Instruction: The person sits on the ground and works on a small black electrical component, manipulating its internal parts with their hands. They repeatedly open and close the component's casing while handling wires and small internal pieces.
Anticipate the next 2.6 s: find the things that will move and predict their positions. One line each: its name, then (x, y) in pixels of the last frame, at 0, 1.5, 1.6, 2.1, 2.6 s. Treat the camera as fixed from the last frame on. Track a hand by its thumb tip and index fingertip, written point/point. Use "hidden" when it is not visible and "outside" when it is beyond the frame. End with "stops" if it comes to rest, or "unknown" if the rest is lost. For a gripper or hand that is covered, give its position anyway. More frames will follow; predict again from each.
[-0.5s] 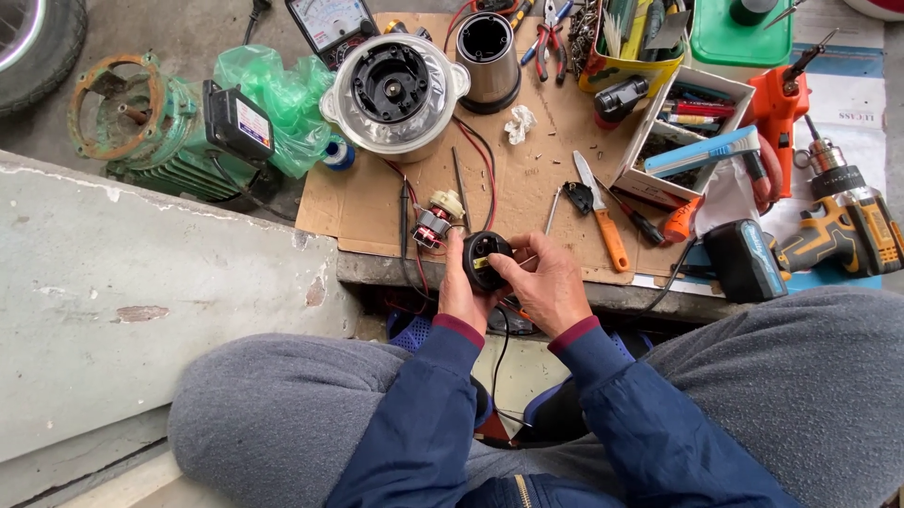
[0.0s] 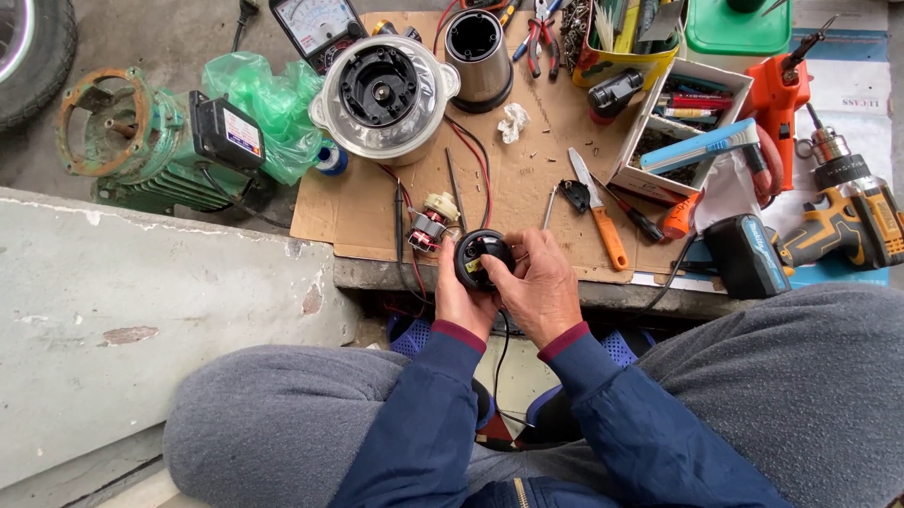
left hand: (448, 236)/(485, 241) (473, 224)/(485, 233) (476, 220)/(486, 238) stops
right hand: (486, 259)/(504, 244) (500, 248)/(505, 231) stops

